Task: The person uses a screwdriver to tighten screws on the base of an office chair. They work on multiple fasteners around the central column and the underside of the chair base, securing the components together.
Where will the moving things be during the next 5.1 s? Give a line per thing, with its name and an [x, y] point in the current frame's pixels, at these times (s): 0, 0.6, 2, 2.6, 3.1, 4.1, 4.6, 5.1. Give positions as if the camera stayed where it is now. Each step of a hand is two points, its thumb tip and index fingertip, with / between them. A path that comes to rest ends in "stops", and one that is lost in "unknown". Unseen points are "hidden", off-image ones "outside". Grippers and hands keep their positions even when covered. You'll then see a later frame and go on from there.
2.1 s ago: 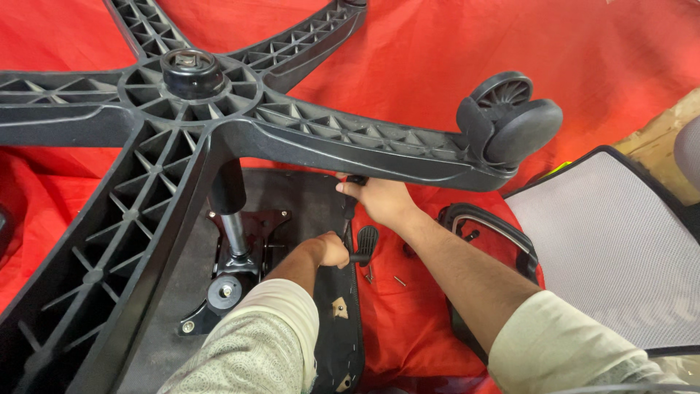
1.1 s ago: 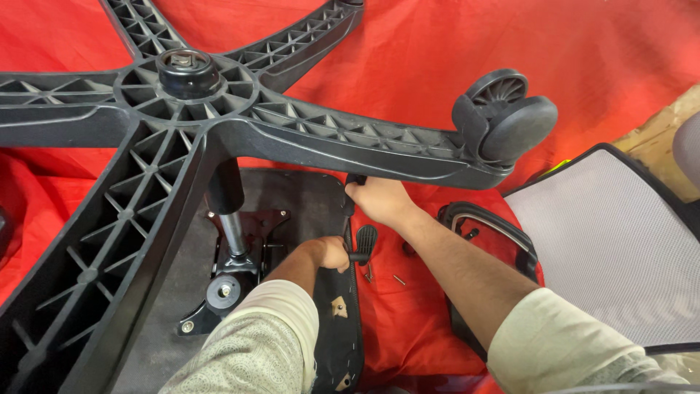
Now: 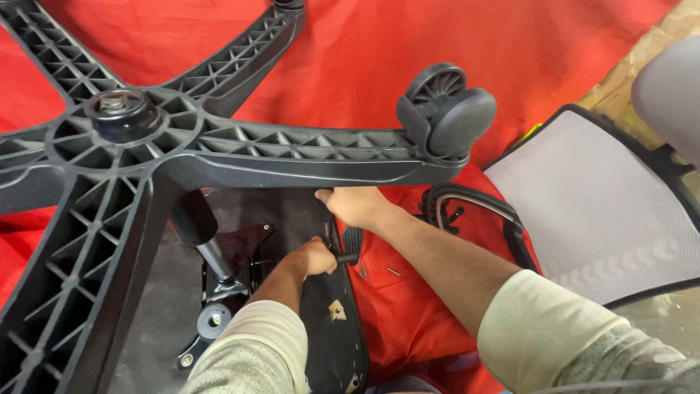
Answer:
right hand: [318, 195]/[323, 190] [313, 198]/[319, 181] [308, 204]/[303, 183] [312, 198]/[323, 189] [311, 198]/[324, 187] [305, 200]/[323, 189] [298, 200]/[306, 188] [314, 197]/[327, 192]

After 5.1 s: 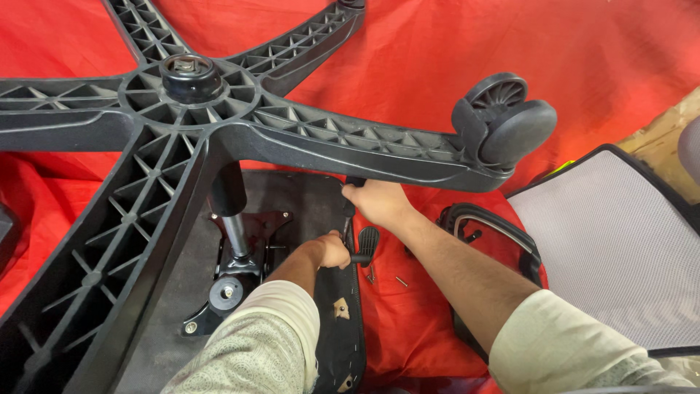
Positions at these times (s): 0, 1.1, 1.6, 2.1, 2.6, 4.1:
right hand: [343, 190]/[354, 187] [359, 188]/[355, 168] [362, 189]/[362, 171] [361, 192]/[363, 169] [346, 196]/[349, 173] [346, 195]/[345, 170]

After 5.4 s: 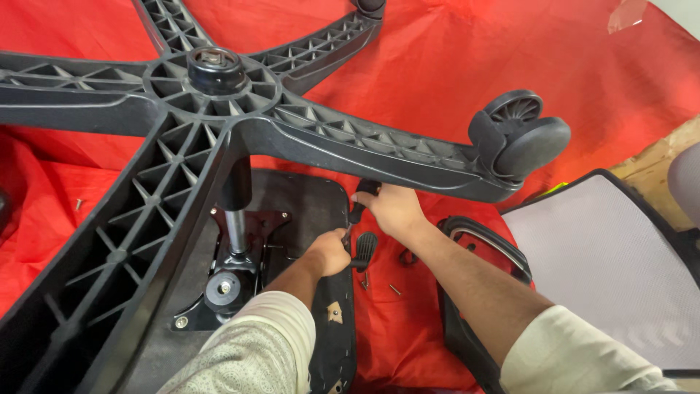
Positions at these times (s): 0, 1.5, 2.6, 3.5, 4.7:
black-handled screwdriver: [360, 206] [376, 207] [379, 208] [370, 218] [421, 224]
left hand: [342, 253]/[346, 235] [346, 246]/[341, 248] [337, 241]/[348, 241] [334, 243]/[352, 241] [327, 235]/[326, 228]
right hand: [355, 198]/[367, 186] [375, 199]/[385, 185] [378, 198]/[390, 189] [369, 222]/[368, 205] [451, 225]/[455, 221]

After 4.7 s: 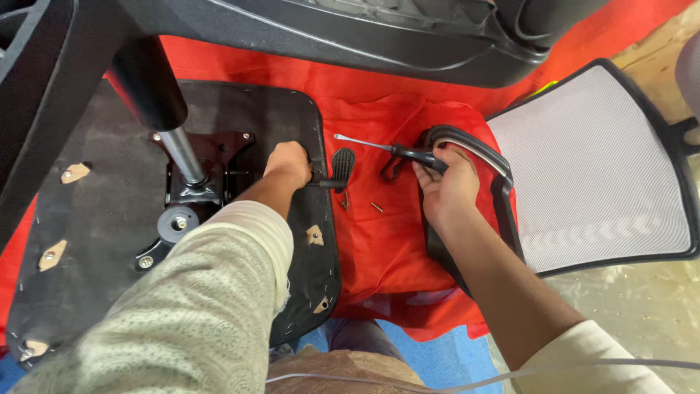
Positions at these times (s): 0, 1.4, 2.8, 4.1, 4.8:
black-handled screwdriver: [407, 153] [396, 205] [363, 190] [288, 183] [359, 181]
left hand: [304, 172]/[302, 165] [381, 211]/[365, 182] [358, 232]/[363, 247] [211, 283]/[213, 239] [191, 285]/[186, 227]
right hand: [440, 152]/[445, 147] [388, 215]/[381, 205] [367, 153]/[348, 142] [273, 153]/[289, 141] [362, 150]/[376, 154]

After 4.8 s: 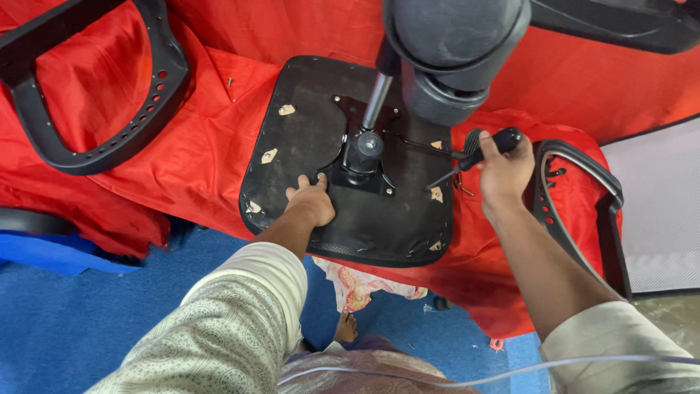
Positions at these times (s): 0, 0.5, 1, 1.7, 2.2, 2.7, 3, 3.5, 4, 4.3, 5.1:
black-handled screwdriver: [474, 159] [438, 157] [428, 153] [418, 155] [410, 155] [406, 149] [408, 151] [410, 156] [399, 156] [404, 158] [404, 165]
left hand: [320, 212]/[322, 171] [316, 208]/[317, 171] [352, 213]/[360, 189] [368, 225]/[378, 193] [368, 221]/[379, 194] [367, 219]/[380, 197] [368, 216]/[382, 195] [366, 217]/[383, 197] [365, 220]/[381, 191] [364, 219]/[382, 191] [362, 221]/[383, 199]
right hand: [484, 134]/[494, 139] [445, 136]/[461, 132] [424, 136]/[439, 130] [408, 152]/[422, 136] [404, 159]/[409, 143] [395, 158]/[406, 146] [395, 162]/[401, 151] [403, 169]/[404, 160] [381, 162]/[394, 154] [388, 167]/[409, 143] [395, 180]/[404, 168]

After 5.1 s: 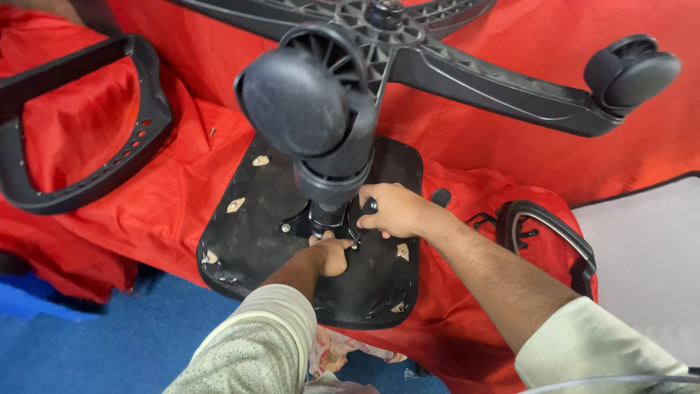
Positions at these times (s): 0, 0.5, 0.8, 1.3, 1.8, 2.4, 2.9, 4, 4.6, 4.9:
black-handled screwdriver: [367, 211] [362, 215] [359, 217] [353, 220] [355, 206] [359, 208] [365, 205] [370, 215] [357, 221] [353, 212]
black office chair with wheeled base: [341, 148] [341, 148] [341, 148] [341, 148] [340, 131] [344, 126] [339, 120] stops
left hand: [333, 264]/[356, 242] [335, 263]/[354, 248] [355, 260]/[349, 252] [337, 211]/[329, 211] [371, 142]/[361, 150] [361, 122]/[343, 121] [348, 127]/[329, 120] [334, 251]/[347, 237] stops
right hand: [359, 226]/[369, 214] [343, 221]/[339, 208] [343, 224]/[342, 219] [350, 215]/[355, 210] [348, 219]/[354, 207] [351, 220]/[360, 211] [357, 217]/[364, 210] [386, 228]/[362, 214] [351, 211]/[369, 195] [353, 228]/[352, 206]

